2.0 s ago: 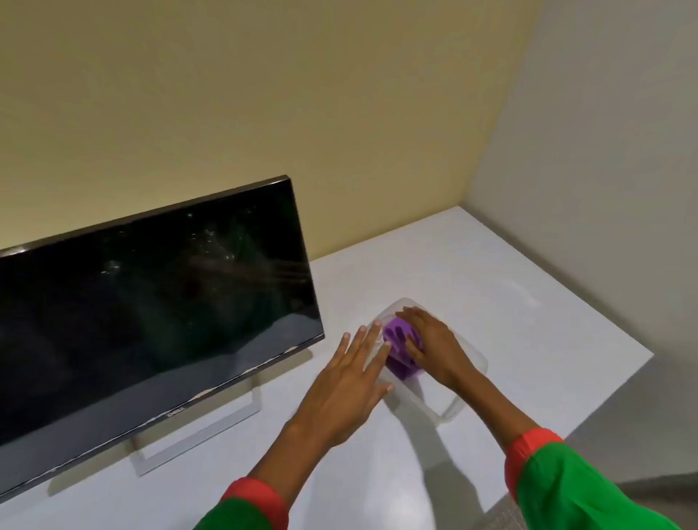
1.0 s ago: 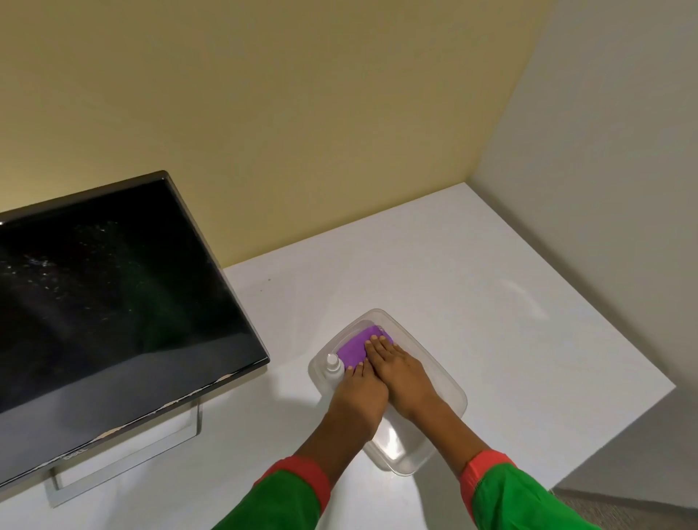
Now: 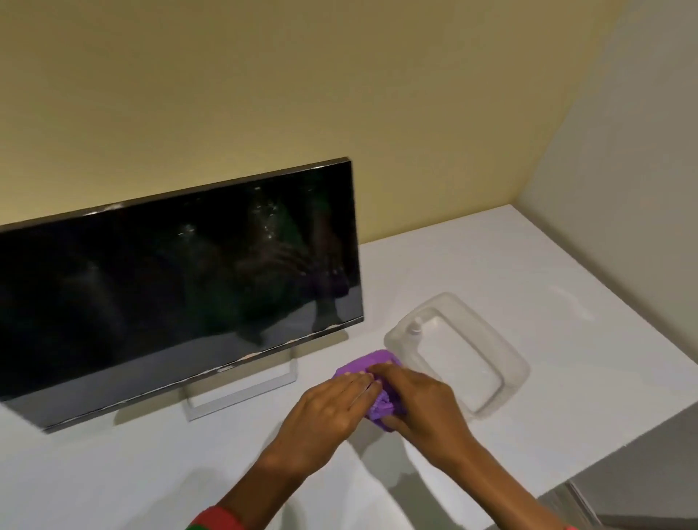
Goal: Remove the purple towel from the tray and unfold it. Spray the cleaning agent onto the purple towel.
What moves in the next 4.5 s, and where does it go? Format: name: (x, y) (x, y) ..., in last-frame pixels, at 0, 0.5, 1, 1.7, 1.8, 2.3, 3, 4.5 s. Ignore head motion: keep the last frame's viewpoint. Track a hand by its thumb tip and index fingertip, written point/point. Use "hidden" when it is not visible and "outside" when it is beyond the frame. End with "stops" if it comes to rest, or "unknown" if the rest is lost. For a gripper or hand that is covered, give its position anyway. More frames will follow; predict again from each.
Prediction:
purple towel: (373, 385) (305, 431) (307, 434) (300, 442) stops
small white spray bottle: (411, 334) (411, 334) (411, 334) (424, 330) (430, 320) (313, 408) (288, 397) (316, 464)
small clear bottle cap: (417, 321) (417, 321) (417, 321) (430, 317) (436, 305) (293, 356) (256, 382) (248, 446)
left hand: (355, 461)/(377, 407) outside/(301, 476) (307, 510)/(301, 491) (301, 435)/(302, 394) (294, 400)/(293, 366) (287, 362)/(293, 337) (257, 383)/(251, 372) (248, 433)/(258, 420)
right hand: (372, 420)/(370, 371) (329, 486)/(309, 441) (329, 441)/(318, 414) (426, 324)/(433, 318) (431, 316)/(435, 307) (296, 376)/(290, 353) (256, 414)/(288, 386) (280, 450)/(285, 427)

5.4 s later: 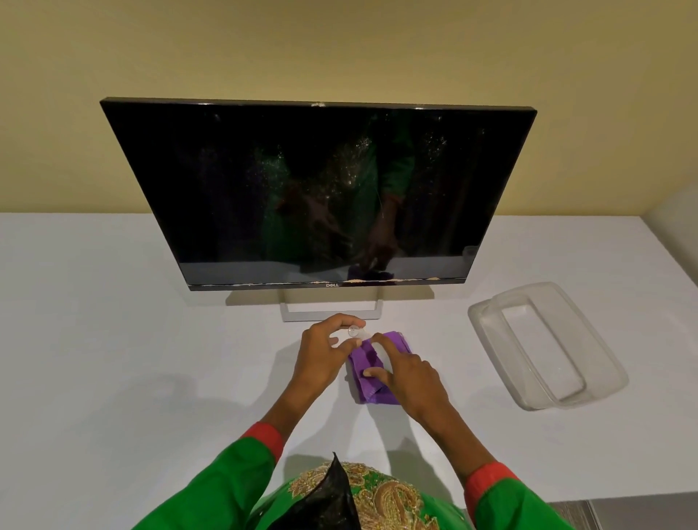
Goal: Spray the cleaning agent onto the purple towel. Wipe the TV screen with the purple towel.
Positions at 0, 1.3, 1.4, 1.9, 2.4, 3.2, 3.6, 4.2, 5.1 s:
purple towel: (376, 368) (376, 368) (376, 368) (376, 368) (376, 368) (376, 368) (360, 369) (302, 247) (193, 172)
small white spray bottle: (383, 358) (429, 352) (459, 348) (483, 345) (485, 347) (476, 351) stops
small clear bottle cap: (356, 332) (371, 326) (390, 330) (448, 338) (460, 350) hidden hidden (410, 356) (410, 356)
left hand: (360, 333)/(361, 321) (381, 324)/(370, 317) (394, 326)/(381, 322) (450, 344)/(447, 333) (437, 357)/(446, 344) (329, 349)/(334, 336) (288, 328)/(293, 311) (167, 263)/(167, 230) (72, 153)/(88, 83)
right hand: (365, 365)/(373, 332) (414, 356)/(438, 313) (437, 351)/(462, 313) (469, 346)/(499, 309) (468, 349)/(500, 304) (388, 347)/(376, 319) (365, 353)/(377, 348) (282, 265)/(323, 230) (189, 210)/(161, 171)

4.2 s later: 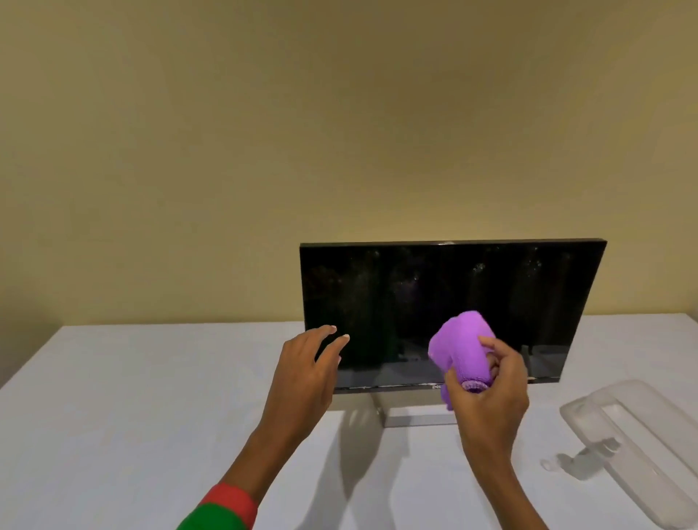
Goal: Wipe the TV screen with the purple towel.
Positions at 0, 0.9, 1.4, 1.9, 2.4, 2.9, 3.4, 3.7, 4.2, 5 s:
purple towel: (462, 352) (349, 292) (348, 295) (341, 277) (336, 297) (370, 302) (383, 275) (407, 300) (438, 268) (503, 281)
left hand: (336, 369)/(340, 340) (280, 284)/(302, 238) (280, 281)/(305, 238) (307, 268)/(311, 239) (298, 257)/(307, 239) (319, 254)/(322, 234) (335, 257)/(338, 237) (344, 258)/(352, 237) (360, 255)/(368, 238) (428, 252)/(433, 235)
right hand: (441, 368)/(482, 337) (339, 322)/(329, 293) (355, 309)/(332, 288) (340, 287)/(321, 265) (333, 315)/(310, 290) (372, 323)/(352, 290) (389, 288)/(368, 257) (411, 322)/(393, 283) (444, 293)/(431, 248) (492, 310)/(500, 261)

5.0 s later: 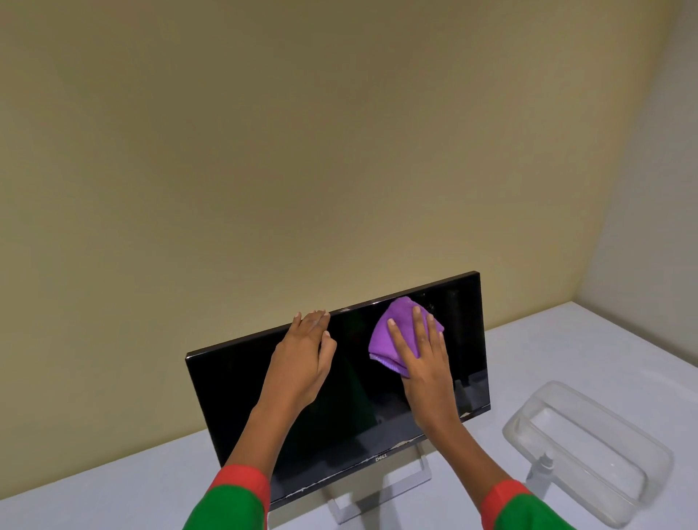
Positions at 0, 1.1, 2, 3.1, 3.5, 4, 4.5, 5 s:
purple towel: (405, 335) (423, 335) (463, 298) (436, 359) (416, 328) (359, 366) (358, 400) (350, 381)
left hand: (324, 331)/(327, 309) (374, 312)/(374, 294) (375, 313)/(383, 296) (294, 336)/(309, 316) (284, 340)/(299, 319) (236, 357)/(256, 332) (199, 367)/(222, 340) (189, 368)/(213, 346)
right hand: (406, 364)/(396, 317) (424, 356)/(413, 313) (460, 327)/(470, 281) (420, 382)/(444, 341) (410, 364)/(425, 316) (360, 399)/(352, 349) (361, 435)/(349, 382) (360, 414)/(342, 366)

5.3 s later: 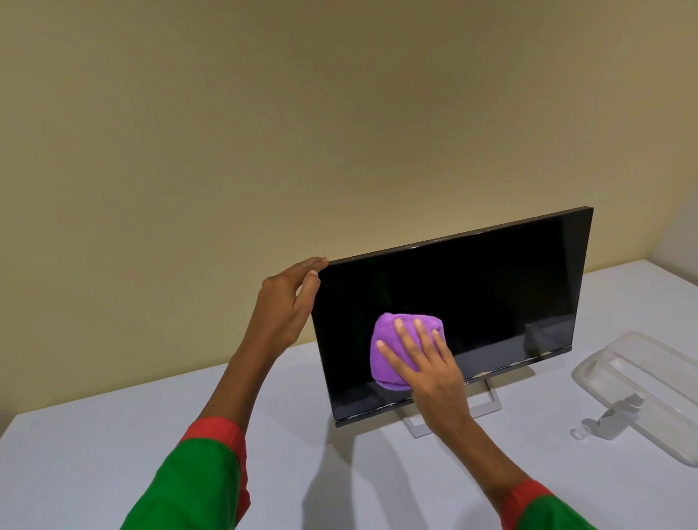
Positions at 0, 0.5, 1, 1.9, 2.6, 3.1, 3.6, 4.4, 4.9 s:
purple towel: (406, 350) (415, 329) (359, 312) (364, 335) (399, 343) (425, 356) (469, 307) (506, 301) (503, 307)
left hand: (312, 273)/(329, 261) (307, 278)/(323, 260) (304, 276)/(321, 261) (307, 281)/(321, 260) (318, 285)/(320, 258) (325, 281)/(323, 258) (359, 271)/(354, 251) (414, 253)/(409, 234) (426, 250)/(417, 235)
right hand: (407, 356)/(387, 332) (416, 345)/(399, 312) (361, 312)/(339, 293) (359, 340)/(339, 327) (403, 349)/(382, 323) (436, 380)/(417, 339) (470, 345)/(474, 292) (489, 327)/(522, 284) (482, 307)/(505, 280)

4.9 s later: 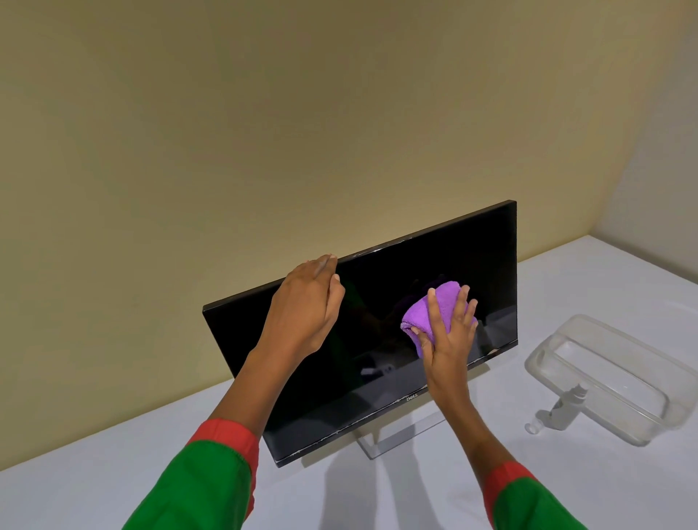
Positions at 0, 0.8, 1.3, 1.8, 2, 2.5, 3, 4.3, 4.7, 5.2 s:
purple towel: (437, 317) (456, 308) (500, 315) (502, 298) (511, 321) (495, 317) (491, 346) (492, 342) (443, 350) (464, 358)
left hand: (335, 275)/(333, 254) (356, 270)/(356, 250) (367, 265)/(367, 247) (374, 264)/(374, 247) (374, 264)/(373, 245) (376, 262)/(376, 244) (391, 259)/(393, 241) (349, 279)/(359, 250) (325, 287)/(333, 258) (311, 301)/(316, 269)
right hand: (417, 319)/(437, 287) (436, 316)/(471, 282) (478, 313)/(517, 294) (483, 305)/(520, 277) (493, 323)/(531, 301) (481, 323)/(515, 300) (490, 340)/(495, 342) (481, 338)/(503, 335) (429, 362)/(461, 331) (442, 358)/(475, 343)

